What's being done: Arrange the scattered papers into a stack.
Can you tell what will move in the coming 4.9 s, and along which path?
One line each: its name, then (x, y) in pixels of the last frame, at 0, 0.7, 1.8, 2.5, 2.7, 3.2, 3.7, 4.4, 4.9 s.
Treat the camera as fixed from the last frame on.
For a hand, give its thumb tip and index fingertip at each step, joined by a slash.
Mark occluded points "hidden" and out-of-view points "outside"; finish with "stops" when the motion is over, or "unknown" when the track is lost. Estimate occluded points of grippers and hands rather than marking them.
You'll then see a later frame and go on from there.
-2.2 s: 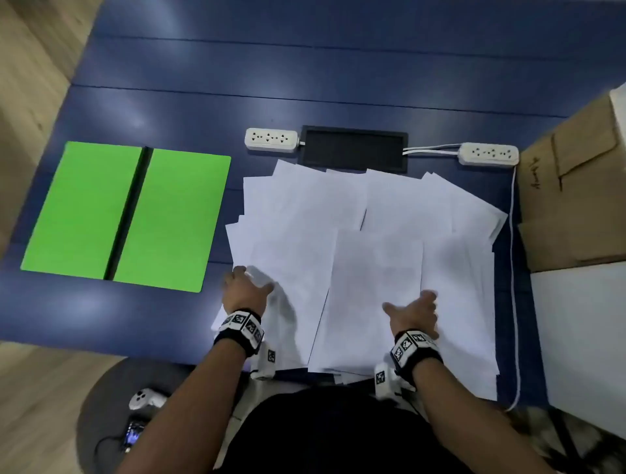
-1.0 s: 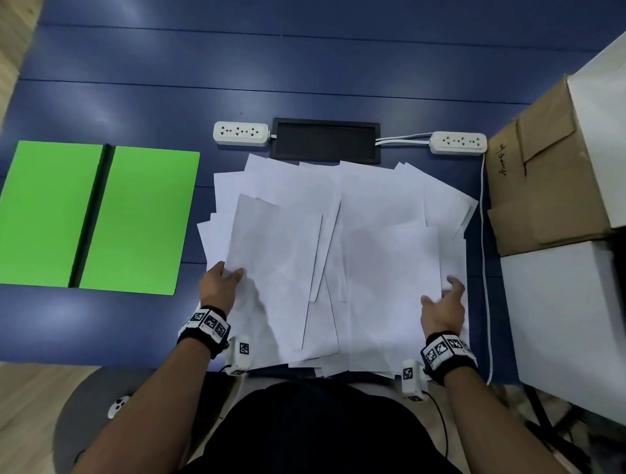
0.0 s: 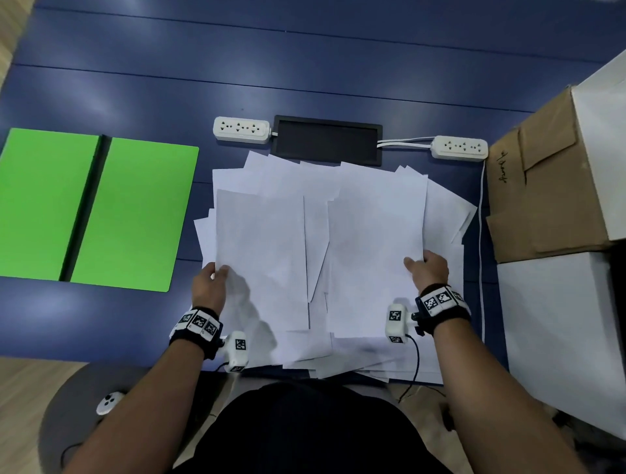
white paper sheets: (318, 264) (304, 247) (298, 269) (311, 273) stops
left hand: (224, 268)/(225, 278) (220, 265)/(224, 281) (236, 286)/(232, 285) (237, 288)/(232, 289) stops
right hand: (409, 262)/(411, 265) (363, 226)/(371, 230) (352, 252)/(350, 251) (396, 291)/(408, 290) (425, 304)/(434, 303) (431, 309)/(443, 300) (429, 263)/(436, 266) (450, 309)/(464, 310) (451, 314)/(466, 309)

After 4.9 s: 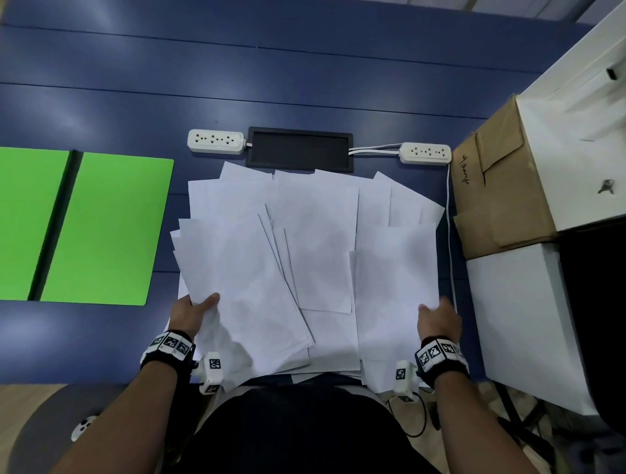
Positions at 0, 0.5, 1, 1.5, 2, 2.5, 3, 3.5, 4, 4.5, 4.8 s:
white paper sheets: (291, 280) (291, 280) (291, 273) (285, 275) (284, 276) (283, 274) (262, 284) (254, 288) (249, 283) stops
left hand: (216, 296)/(211, 300) (216, 296)/(212, 298) (216, 296)/(211, 298) (215, 297)/(212, 301) (215, 296)/(212, 299) (217, 296)/(213, 298) (221, 297)/(213, 295) (202, 267)/(212, 283) (214, 282)/(207, 284) (196, 285)/(192, 287) (206, 280)/(198, 286)
right hand: (426, 310)/(439, 305) (464, 286)/(472, 278) (353, 246)/(358, 242) (344, 252)/(346, 242) (387, 249)/(392, 243) (401, 241)/(408, 232) (437, 183)/(450, 174) (292, 287)/(287, 271) (295, 287)/(285, 275) (299, 287)/(302, 272) (299, 287)/(304, 271)

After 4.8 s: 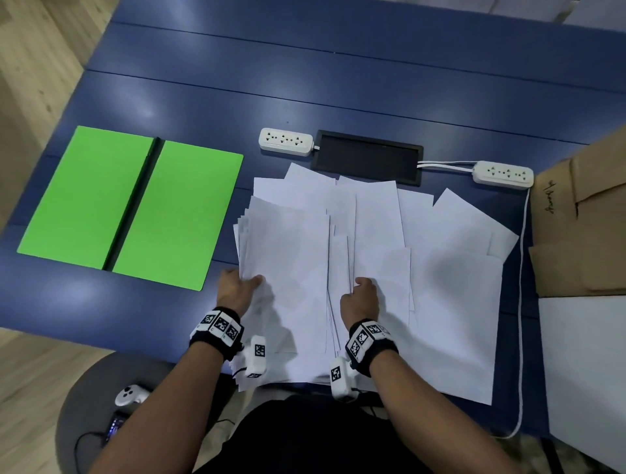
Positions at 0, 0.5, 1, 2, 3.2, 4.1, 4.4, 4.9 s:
white paper sheets: (301, 286) (311, 280) (312, 278) (328, 285) stops
left hand: (262, 276)/(252, 281) (277, 280)/(274, 271) (263, 276)/(251, 270) (264, 289)/(258, 286) stops
right hand: (352, 298)/(357, 282) (354, 298)/(357, 285) (348, 299)/(354, 286) (398, 282)/(402, 281) (411, 315)/(426, 302) (491, 326)/(517, 320) (504, 316)/(518, 315) (459, 296)/(463, 293)

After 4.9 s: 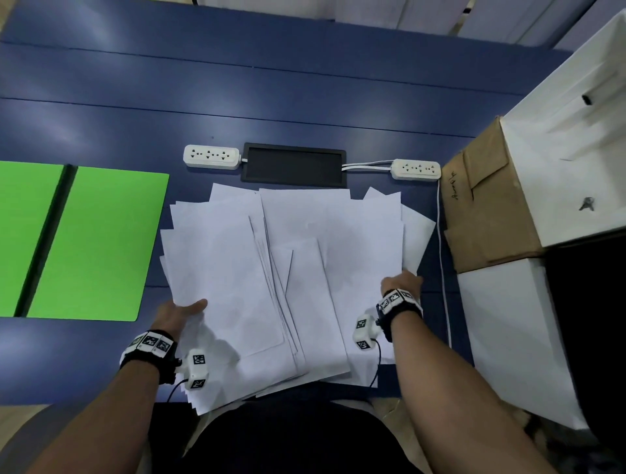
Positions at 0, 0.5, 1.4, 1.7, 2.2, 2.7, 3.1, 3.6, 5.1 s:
white paper sheets: (274, 293) (276, 292) (245, 296) (246, 292) (245, 288) (245, 291) (240, 290) (239, 293) (265, 291)
left hand: (205, 303)/(199, 302) (211, 303)/(204, 301) (212, 289)/(214, 302) (212, 303)/(206, 305) (209, 307)/(207, 299) (208, 306)/(202, 306) (210, 303)/(206, 301) stops
right hand: (390, 283)/(394, 280) (400, 283)/(407, 275) (280, 293)/(279, 275) (295, 285)/(296, 277) (292, 265)/(284, 266) (295, 264)/(296, 264) (285, 248)/(287, 255) (284, 274)/(275, 253) (342, 283)/(357, 282)

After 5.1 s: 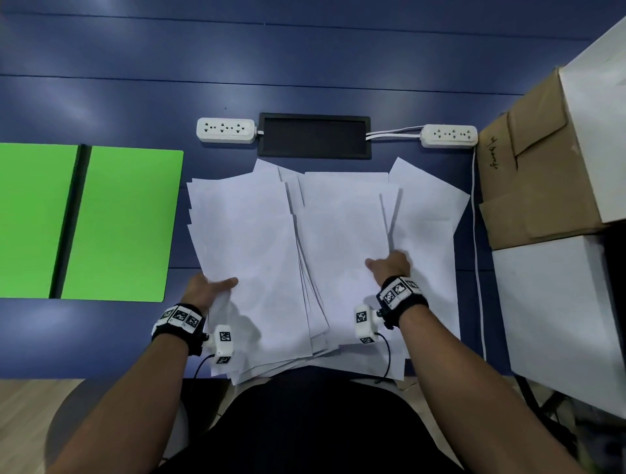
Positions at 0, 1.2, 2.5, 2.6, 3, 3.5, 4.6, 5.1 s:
white paper sheets: (289, 272) (288, 275) (278, 271) stops
left hand: (238, 282)/(230, 281) (239, 279)/(230, 278) (239, 280)/(231, 279) (238, 279)/(232, 276) (239, 278)/(231, 279) (238, 277)/(233, 276) (250, 272)/(228, 284) (216, 246)/(226, 270)
right hand: (368, 262)/(383, 261) (442, 288)/(465, 280) (417, 243)/(425, 243) (435, 249)/(443, 249) (437, 244)/(452, 240) (469, 212)/(474, 203) (429, 217)/(431, 213) (317, 264)/(326, 259)

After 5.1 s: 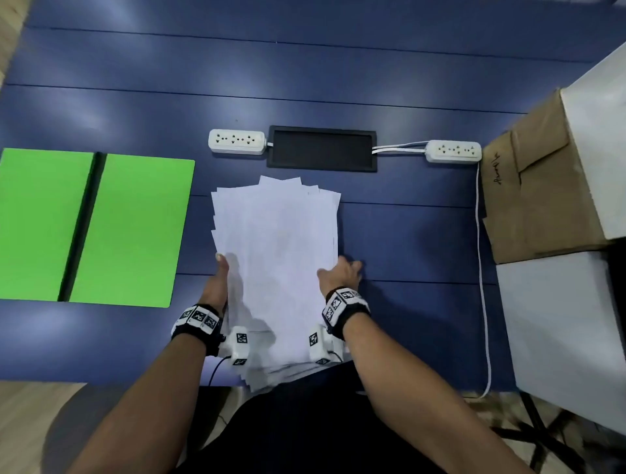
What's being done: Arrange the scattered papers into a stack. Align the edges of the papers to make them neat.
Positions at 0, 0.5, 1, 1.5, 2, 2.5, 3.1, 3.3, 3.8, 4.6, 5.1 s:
white paper sheets: (281, 277) (278, 278) (281, 279) (293, 165) (312, 184) (316, 178) (323, 180) (317, 174) (319, 176) (313, 181) (311, 183)
left hand: (224, 253)/(232, 277) (256, 279)/(246, 278) (263, 277)/(255, 277) (258, 218)/(258, 212) (273, 224)/(266, 202) (277, 215)/(278, 200) (282, 216)/(274, 185) (281, 213)/(273, 186) (285, 215)/(279, 186) (284, 218)/(277, 189) (286, 219)/(277, 190)
right hand: (323, 273)/(331, 269) (311, 275)/(323, 273) (311, 278)/(326, 274) (341, 222)/(339, 213) (360, 219)/(366, 209) (353, 202)/(366, 194) (369, 191)/(372, 180) (376, 172)/(370, 166) (393, 157)/(387, 156) (374, 163)/(381, 152) (387, 138)/(402, 188)

